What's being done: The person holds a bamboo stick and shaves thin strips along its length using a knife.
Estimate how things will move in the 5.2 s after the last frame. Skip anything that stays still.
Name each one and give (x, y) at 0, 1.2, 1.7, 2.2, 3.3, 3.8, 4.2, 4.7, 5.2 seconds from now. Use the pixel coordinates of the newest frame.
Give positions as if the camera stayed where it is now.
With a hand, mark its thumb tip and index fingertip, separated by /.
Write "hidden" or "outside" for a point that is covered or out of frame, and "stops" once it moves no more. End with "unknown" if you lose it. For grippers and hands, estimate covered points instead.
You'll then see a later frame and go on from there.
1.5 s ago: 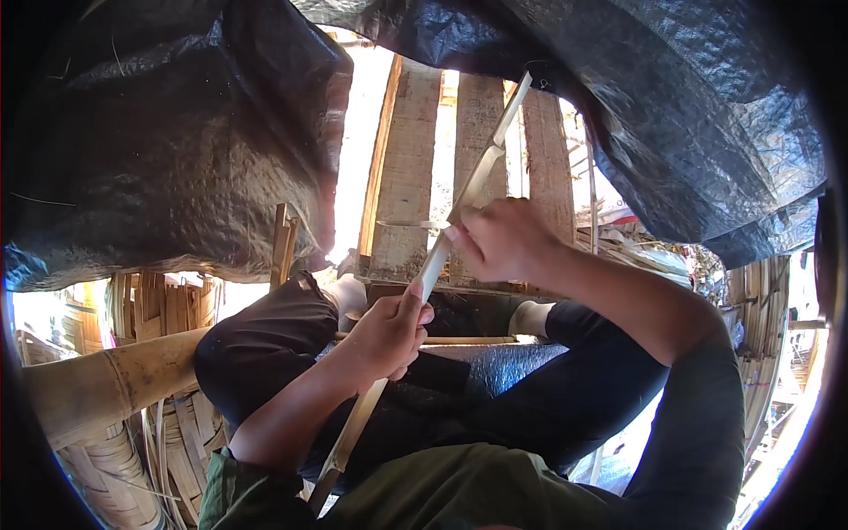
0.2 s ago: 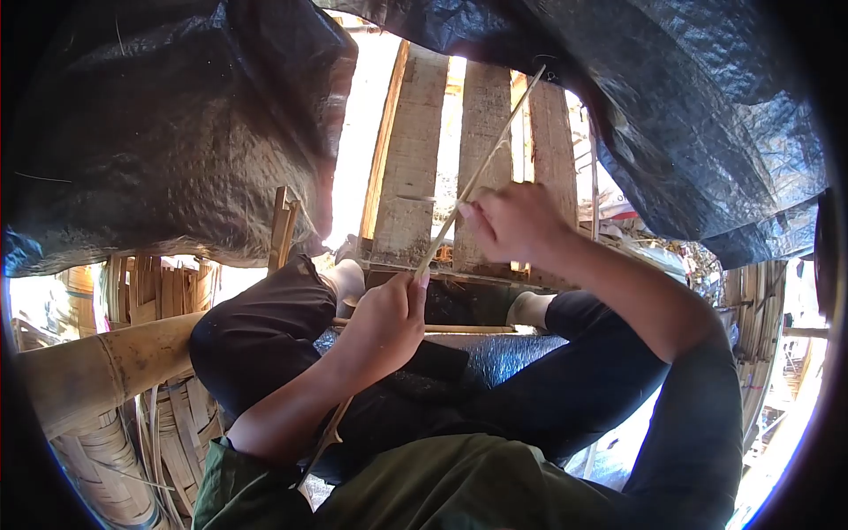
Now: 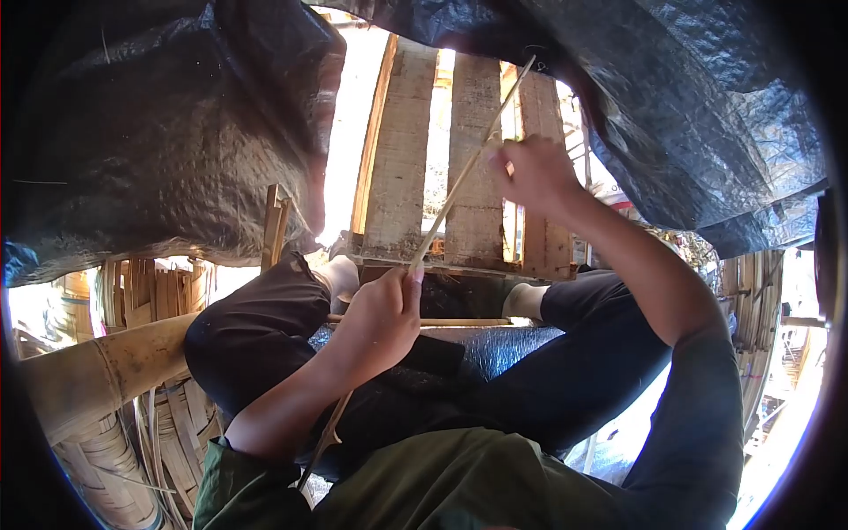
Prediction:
long thin bamboo stick: (419, 258) (418, 256) (421, 259) (419, 255) (419, 253) (434, 250) (444, 227) (431, 236) (430, 241)
knife with pink handle: (488, 146) (446, 183) (482, 142) (488, 133) (438, 200) (471, 145) (499, 84) (479, 98) (481, 102)
left hand: (416, 276)/(404, 293) (415, 269)/(404, 299) (421, 268)/(408, 302) (419, 262)/(403, 292) (418, 261)/(403, 297) (437, 263)/(420, 285) (436, 253)/(439, 293) (409, 283)/(366, 291) (362, 338)/(378, 293)
right hand: (490, 157)/(511, 169) (466, 186)/(490, 198) (484, 153)/(503, 164) (496, 135)/(515, 151) (454, 203)/(484, 211) (467, 167)/(480, 181) (488, 106)/(501, 119) (479, 115)/(496, 117) (481, 121)/(493, 123)

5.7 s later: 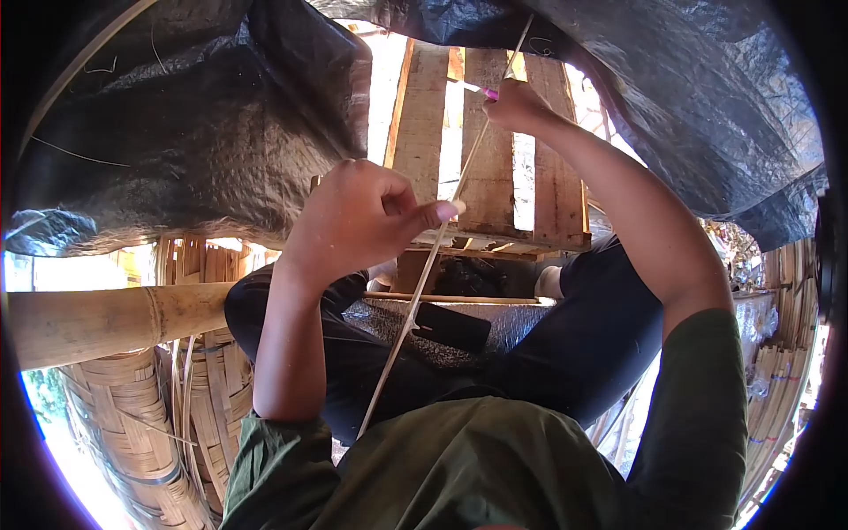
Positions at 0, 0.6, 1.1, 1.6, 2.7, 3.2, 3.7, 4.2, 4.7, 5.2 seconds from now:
long thin bamboo stick: (445, 225) (446, 214) (446, 214) (462, 198) (456, 210) (463, 219) (450, 223) (457, 208) (459, 202) (455, 213)
knife with pink handle: (482, 91) (478, 93) (480, 92) (493, 79) (469, 133) (501, 123) (480, 182) (457, 193) (453, 182) (456, 177)
left hand: (448, 213)/(392, 228) (401, 484)/(380, 446) (399, 196)/(409, 224) (452, 233)/(455, 269) (446, 230)/(454, 256) (453, 253)/(453, 273) (446, 253)/(446, 277) (434, 229)/(449, 265) (436, 226)/(448, 264) (435, 236)/(445, 280)
right hand: (492, 106)/(500, 102) (489, 108)/(496, 105) (489, 106)/(498, 102) (494, 90)/(512, 99) (473, 152)/(492, 160) (488, 142)/(499, 149) (490, 191)/(495, 193) (442, 202)/(475, 217) (458, 202)/(484, 212) (463, 199)/(486, 209)

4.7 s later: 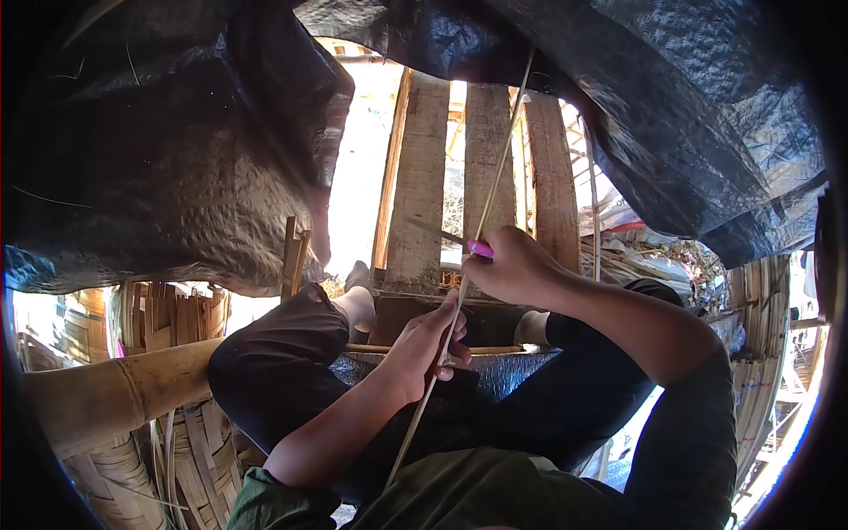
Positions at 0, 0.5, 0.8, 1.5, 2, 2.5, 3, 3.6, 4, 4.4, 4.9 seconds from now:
long thin bamboo stick: (470, 265) (467, 277) (462, 279) (462, 276) (456, 270) (460, 279) stops
knife with pink handle: (464, 242) (467, 238) (468, 241) (460, 297) (450, 293) (441, 313) (475, 247) (476, 228) (460, 262) stops
left hand: (447, 290)/(459, 328) (447, 302)/(460, 346) (444, 298)/(448, 342) (439, 303)/(450, 340) (430, 300)/(440, 334) (436, 305)/(443, 341) (434, 305)/(442, 342) (441, 333)/(434, 346) (444, 336)/(440, 349) stops
right hand: (470, 265)/(495, 275) (475, 262)/(497, 272) (483, 237)/(493, 272) (486, 277)/(503, 300) (475, 275)/(496, 294) (471, 289)/(491, 303) (494, 231)/(511, 257) (503, 211)/(514, 239) (490, 240)/(505, 264) (491, 246)/(503, 269) (486, 241)/(502, 255)

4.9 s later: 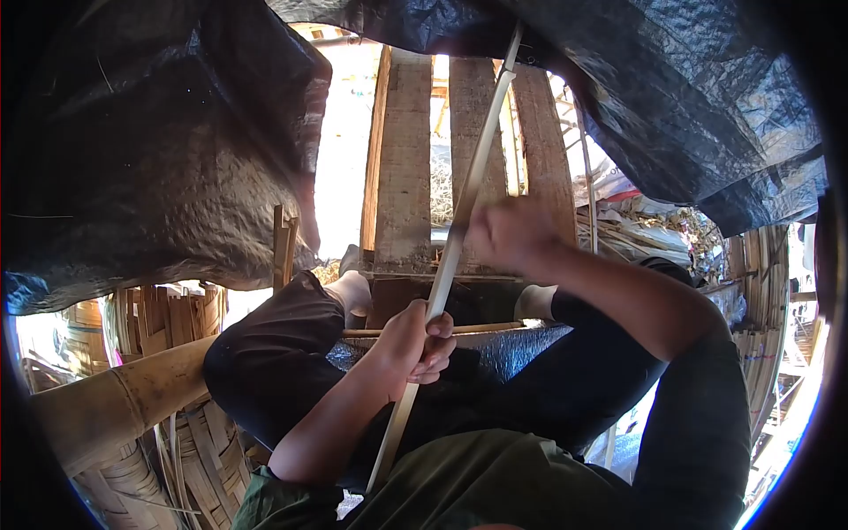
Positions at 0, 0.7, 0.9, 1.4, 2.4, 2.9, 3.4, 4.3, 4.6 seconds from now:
knife with pink handle: (453, 235) (438, 261) (486, 166) (443, 247) (454, 238) (455, 230) (433, 290) (453, 200) (428, 299)
left hand: (432, 317)/(429, 334) (428, 313)/(429, 333) (429, 313)/(430, 336) (414, 289)/(428, 329) (416, 283)/(428, 321) (417, 283)/(429, 321) (416, 282)/(428, 320) (417, 285)/(425, 322) (421, 278)/(432, 321)
right hand: (475, 212)/(493, 227) (460, 242)/(486, 260) (506, 161)/(517, 190) (475, 229)/(493, 252) (474, 223)/(494, 250) (481, 211)/(500, 238) (451, 268)/(476, 282) (474, 189)/(492, 213) (452, 280)/(476, 301)

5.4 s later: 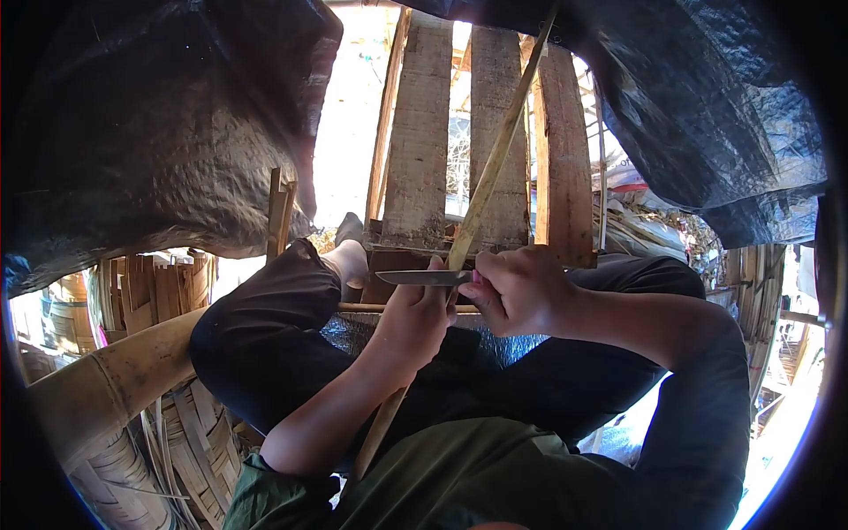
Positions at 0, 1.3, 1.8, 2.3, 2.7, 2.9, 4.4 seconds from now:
knife with pink handle: (449, 277) (450, 243) (449, 241) (453, 244) (446, 242) (486, 156) (454, 234)
left hand: (446, 255)/(453, 293) (432, 258)/(443, 308) (432, 256)/(441, 302) (430, 259)/(441, 298) (438, 276)/(443, 308) (444, 277)/(446, 310) (432, 266)/(439, 305)
right hand: (463, 292)/(490, 286) (474, 252)/(501, 257) (464, 251)/(492, 250) (467, 250)/(503, 264) (472, 233)/(504, 251) (499, 165)/(527, 200) (469, 240)/(504, 262)

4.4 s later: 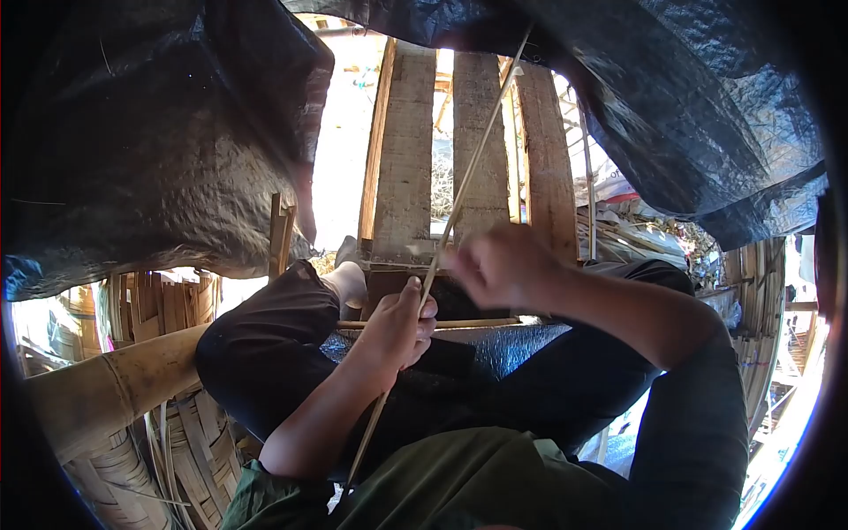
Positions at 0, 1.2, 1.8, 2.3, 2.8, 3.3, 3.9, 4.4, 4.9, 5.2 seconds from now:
knife with pink handle: (435, 249) (447, 218) (434, 247) (442, 249) (464, 209) (475, 177) (442, 275) (437, 283) (439, 263) (440, 255)
left hand: (417, 279)/(423, 315) (423, 294)/(422, 321) (428, 316)/(416, 328) (412, 279)/(421, 320) (415, 282)/(421, 331) (415, 281)/(421, 327) (413, 288)/(420, 320) (415, 290)/(421, 326) (417, 290)/(421, 325) (413, 284)/(420, 316)
right hand: (448, 254)/(484, 273) (458, 232)/(494, 253) (458, 242)/(494, 261) (453, 253)/(489, 260) (469, 210)/(503, 240) (480, 198)/(508, 230) (452, 284)/(483, 287) (450, 292)/(486, 302) (451, 273)/(486, 286) (454, 266)/(484, 271)

